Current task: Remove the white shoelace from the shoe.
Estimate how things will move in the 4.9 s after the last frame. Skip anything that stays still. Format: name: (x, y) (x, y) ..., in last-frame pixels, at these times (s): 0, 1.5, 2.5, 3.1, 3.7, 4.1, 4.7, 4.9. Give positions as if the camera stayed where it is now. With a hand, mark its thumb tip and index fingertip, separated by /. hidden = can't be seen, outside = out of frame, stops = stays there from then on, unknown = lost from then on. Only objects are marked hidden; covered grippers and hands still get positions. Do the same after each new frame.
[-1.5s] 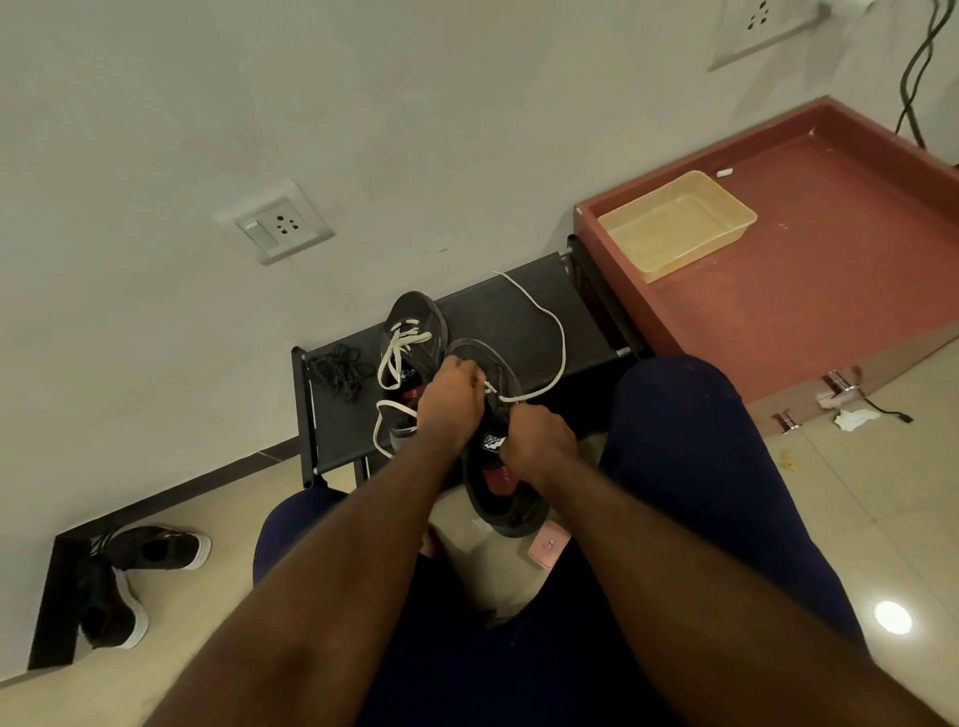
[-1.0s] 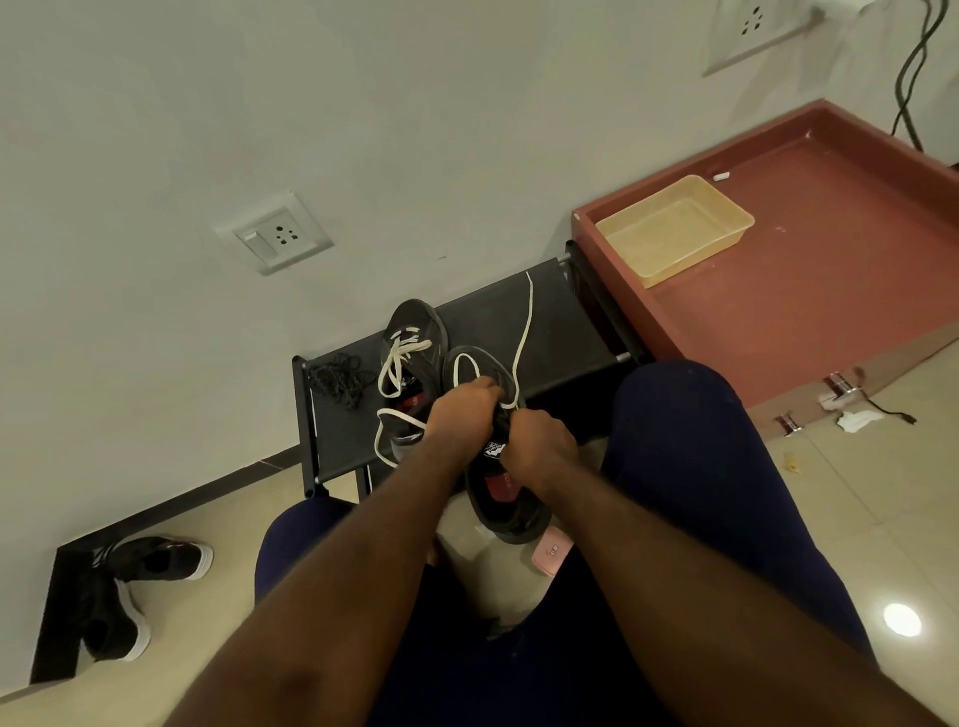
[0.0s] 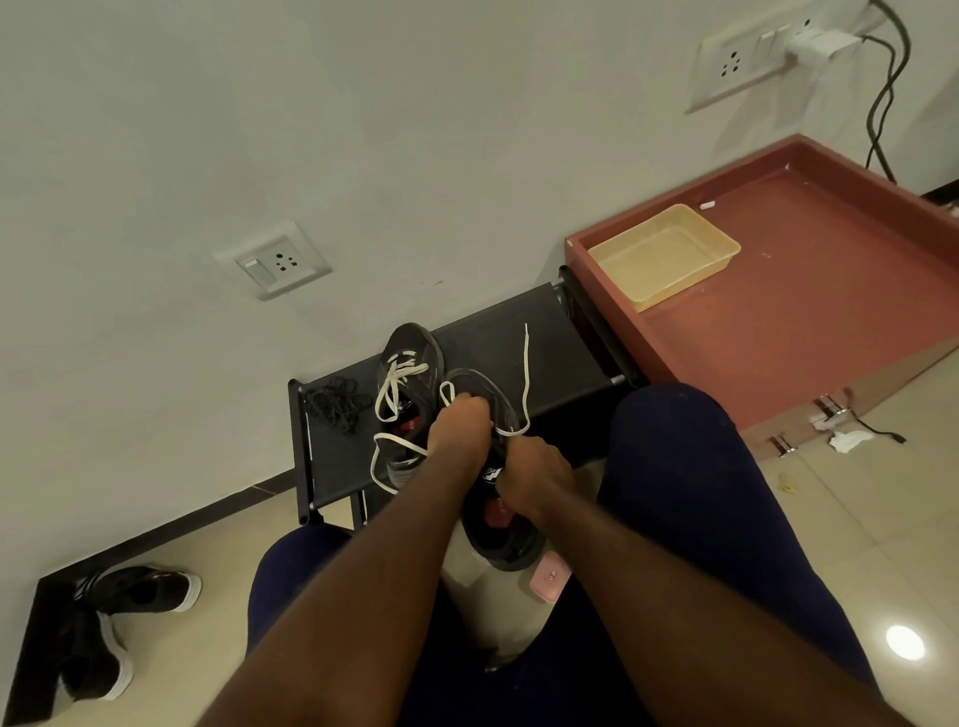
black sneaker with red insole: (493, 472) (487, 473) (485, 471) (483, 471) (484, 470) (485, 479) (489, 491) (491, 487)
white shoelace: (503, 430) (495, 427) (478, 415) (484, 416) (457, 419) (459, 431) (465, 439) (474, 434)
left hand: (482, 418)/(474, 414) (476, 416)/(476, 414) (444, 399)/(449, 374) (467, 396)/(464, 385) (448, 425)/(439, 421) (458, 489)/(460, 466) (465, 496)/(461, 453) (465, 496)/(460, 456)
right hand: (501, 472)/(509, 463) (499, 471)/(509, 460) (501, 468)/(506, 459) (499, 466)/(504, 458) (500, 465)/(506, 454) (505, 470)/(507, 463) (476, 438)/(469, 433) (502, 413)/(496, 416)

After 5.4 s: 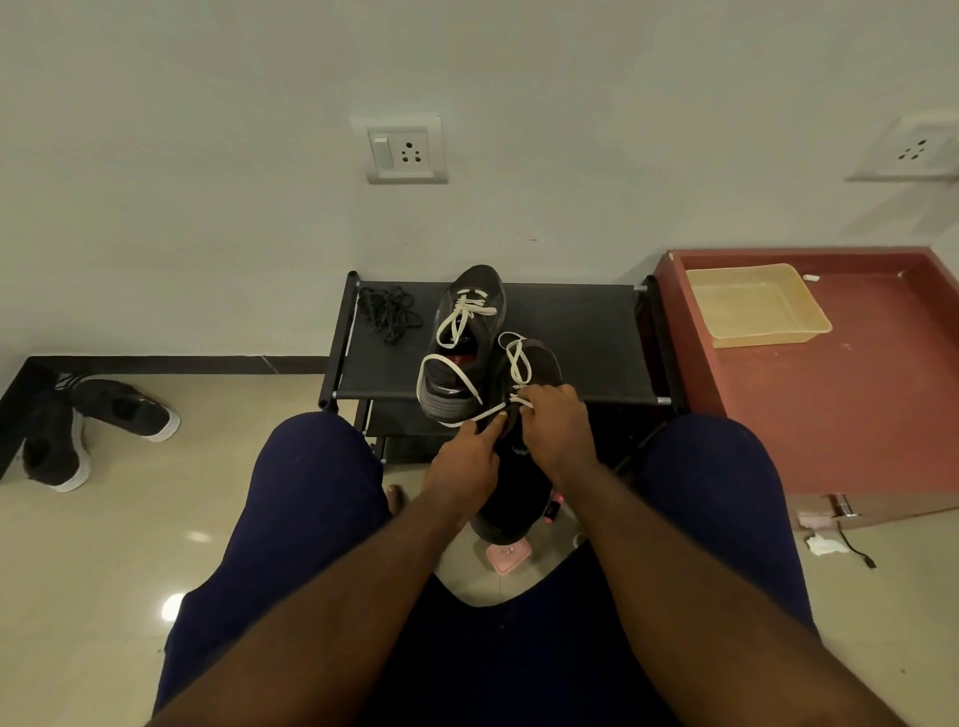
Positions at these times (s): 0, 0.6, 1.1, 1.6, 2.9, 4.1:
white shoelace: (517, 394) (518, 387) (519, 388) (513, 391) (524, 378) (552, 407)
right hand: (527, 399)/(521, 392) (524, 394)/(524, 362) (535, 389)/(531, 391) (519, 400)/(519, 396) (543, 373)/(540, 375) (591, 357)/(582, 365)

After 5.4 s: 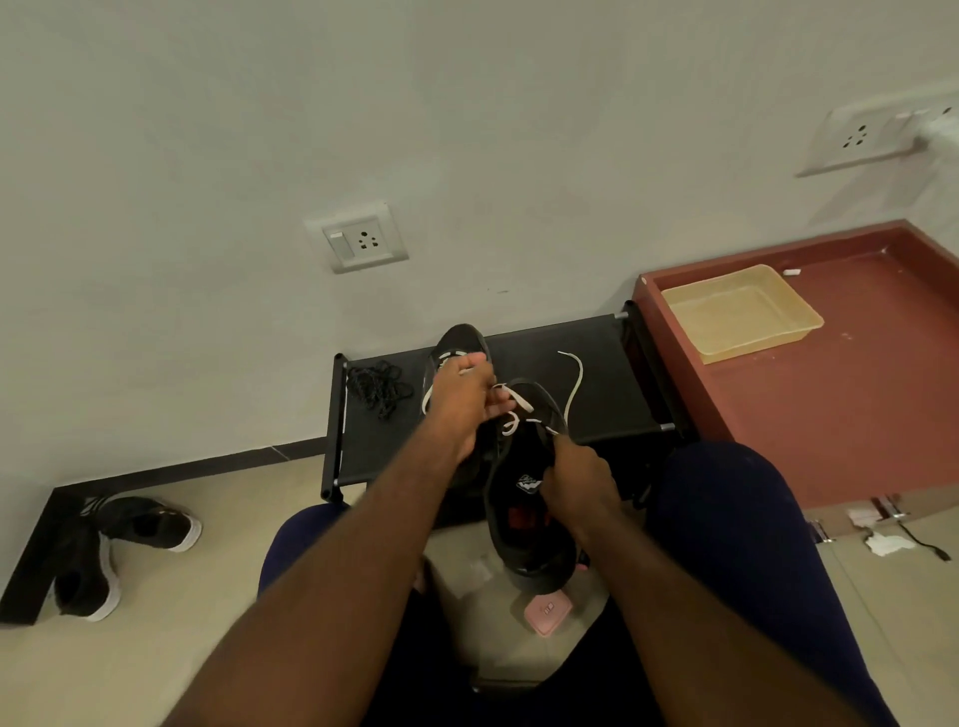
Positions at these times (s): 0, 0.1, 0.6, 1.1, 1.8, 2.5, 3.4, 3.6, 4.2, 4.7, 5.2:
black sneaker with red insole: (527, 484) (523, 485) (531, 486) (527, 487) (524, 476) (525, 463) (527, 472) (536, 472) (523, 483) (530, 483) (525, 468)
white shoelace: (515, 411) (510, 410) (505, 422) (467, 450) (516, 411) (503, 393) (504, 400) (514, 397) (527, 421) (526, 403) (513, 393)
left hand: (490, 375)/(487, 363) (489, 384)/(483, 376) (491, 371)/(501, 373) (388, 339)/(366, 325) (498, 419)/(488, 424) (490, 385)/(484, 404) (496, 404)/(487, 419) (496, 401)/(496, 418) (498, 424)/(491, 422) (503, 389)/(506, 410) (490, 405)/(480, 420)
right hand: (556, 465)/(552, 454) (551, 470)/(545, 455) (555, 474)/(553, 455) (556, 478)/(546, 454) (554, 469)/(547, 436) (559, 451)/(545, 406) (564, 464)/(555, 425) (567, 464)/(561, 431) (546, 490)/(545, 467) (551, 489)/(549, 471) (557, 461)/(549, 449)

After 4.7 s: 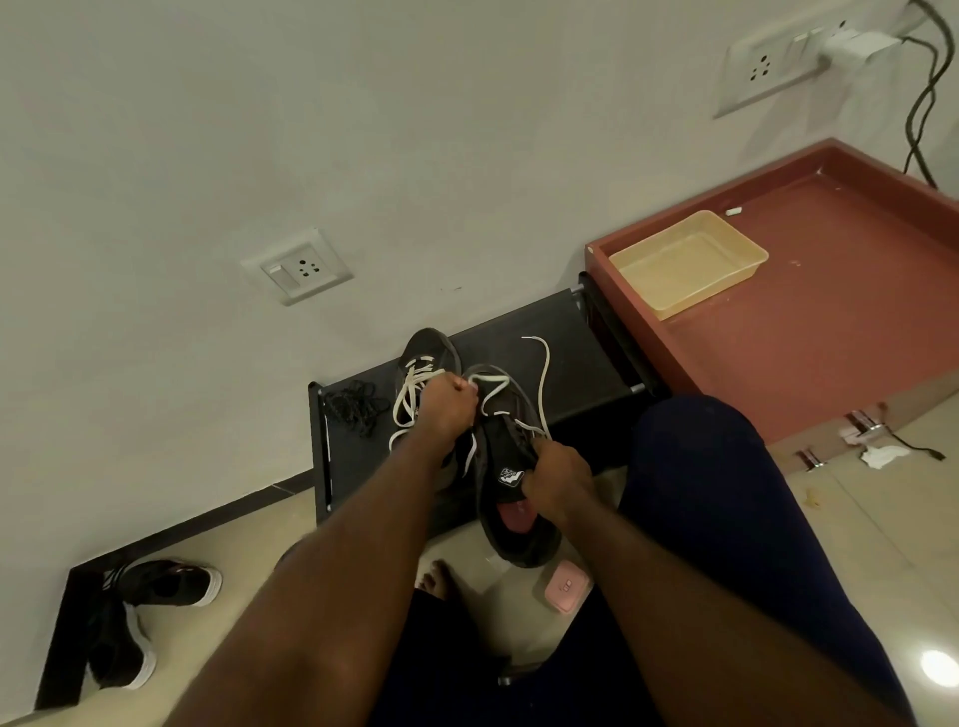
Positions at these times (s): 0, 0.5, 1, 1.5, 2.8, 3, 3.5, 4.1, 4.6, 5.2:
black sneaker with red insole: (509, 471) (502, 458) (502, 452) stops
white shoelace: (493, 394) (480, 387) (480, 379) (479, 383) stops
left hand: (467, 385)/(475, 405) (460, 403)/(454, 419) (461, 380)/(460, 397) (466, 403)/(460, 414) (462, 402)/(457, 404) (454, 375)/(457, 388) (461, 406)/(453, 416) (463, 409)/(459, 418) (454, 372)/(464, 373) (456, 413)/(465, 401)
right hand: (530, 473)/(527, 455) (531, 444)/(523, 434) (518, 450)/(507, 432) (518, 456)/(510, 438) (516, 462)/(507, 438) (516, 462)/(504, 441) (516, 465)/(504, 450) (517, 464)/(503, 448) (523, 464)/(509, 435) (520, 463)/(506, 434)

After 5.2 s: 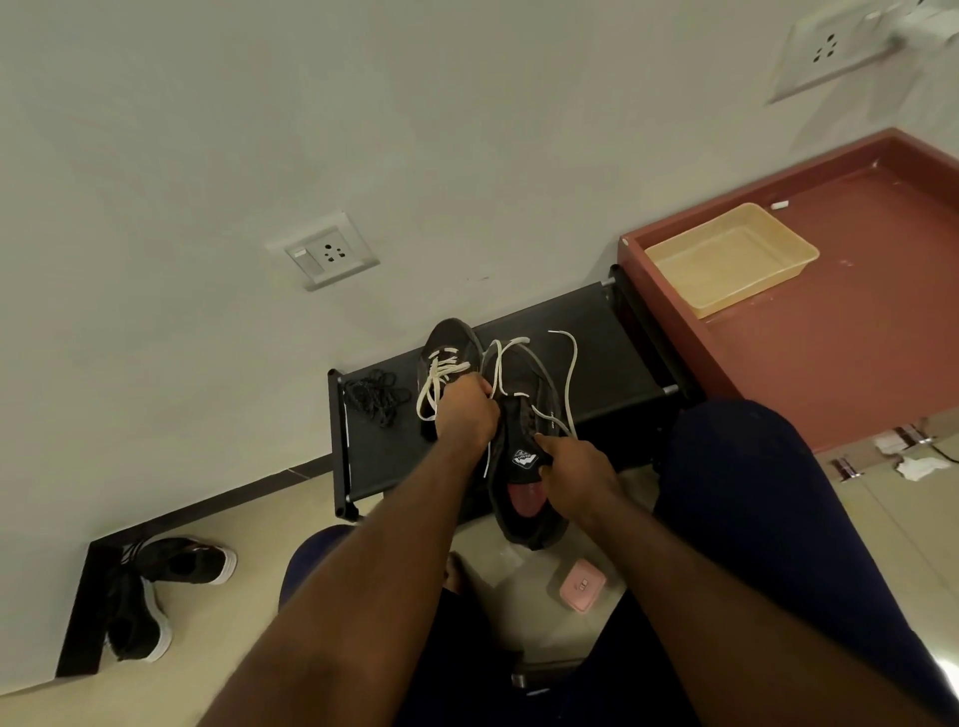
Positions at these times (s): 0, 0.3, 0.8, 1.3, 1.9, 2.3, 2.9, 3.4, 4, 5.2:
white shoelace: (499, 375) (499, 373) (498, 369) (500, 392) (511, 390) (510, 389) (513, 391) (522, 389) stops
left hand: (482, 408)/(491, 396) (484, 397)/(483, 381) (454, 325)/(438, 311) (488, 481)/(485, 480) (487, 483)/(495, 432) stops
right hand: (548, 464)/(533, 432) (551, 464)/(535, 432) (546, 465)/(531, 439) (529, 467)/(523, 455) (531, 404)/(540, 408) (521, 393)/(532, 399) (526, 395)/(535, 404) (531, 398)/(548, 406) (534, 396)/(551, 397) (531, 393)/(542, 404)

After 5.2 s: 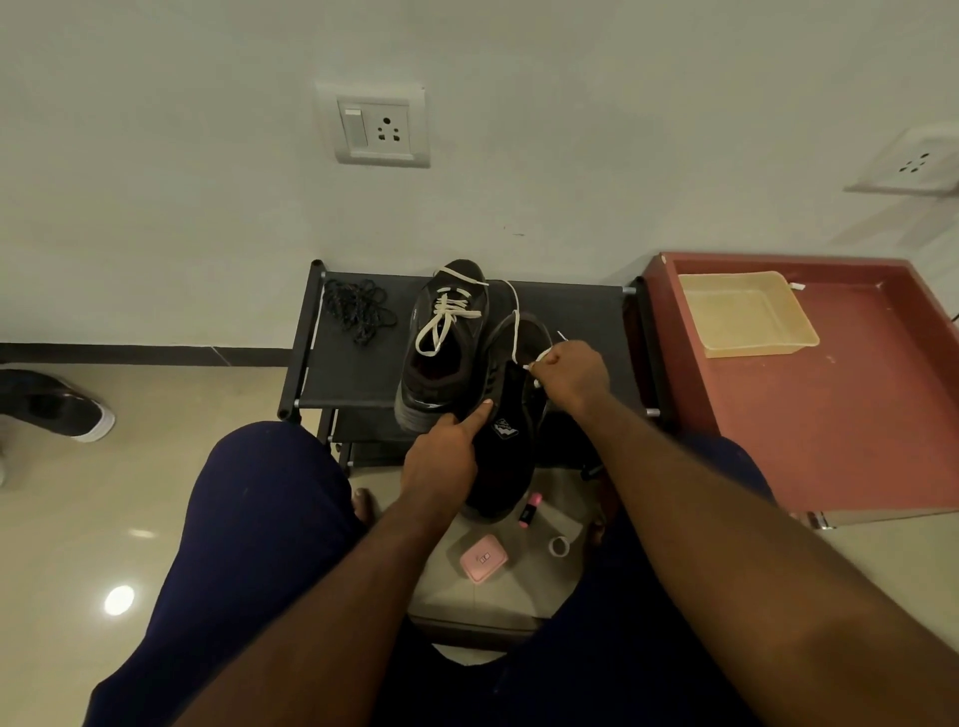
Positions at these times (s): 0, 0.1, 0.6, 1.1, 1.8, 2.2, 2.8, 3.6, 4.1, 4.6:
black sneaker with red insole: (506, 420) (506, 418) (508, 417) (508, 417) (509, 418) (535, 389) (533, 398) (558, 403) stops
white shoelace: (527, 364) (528, 363) (531, 357) (532, 357) (545, 350) (578, 339) (589, 373) (626, 311) (646, 323) (606, 314)
left hand: (464, 435)/(488, 392) (463, 435)/(487, 391) (467, 434)/(488, 391) (467, 433)/(487, 390) (464, 434)/(486, 391) (491, 384)/(506, 352) (495, 409)/(490, 407) (601, 301)/(615, 299) (620, 337)/(614, 345) (570, 369)/(564, 343)
right hand: (532, 366)/(539, 381) (536, 360)/(544, 374) (535, 366)/(542, 379) (531, 354)/(548, 372) (577, 299)/(570, 300) (618, 335)/(613, 318) (674, 320)/(649, 321) (676, 259)/(651, 274) (699, 224)/(669, 229) (632, 274)/(617, 279)

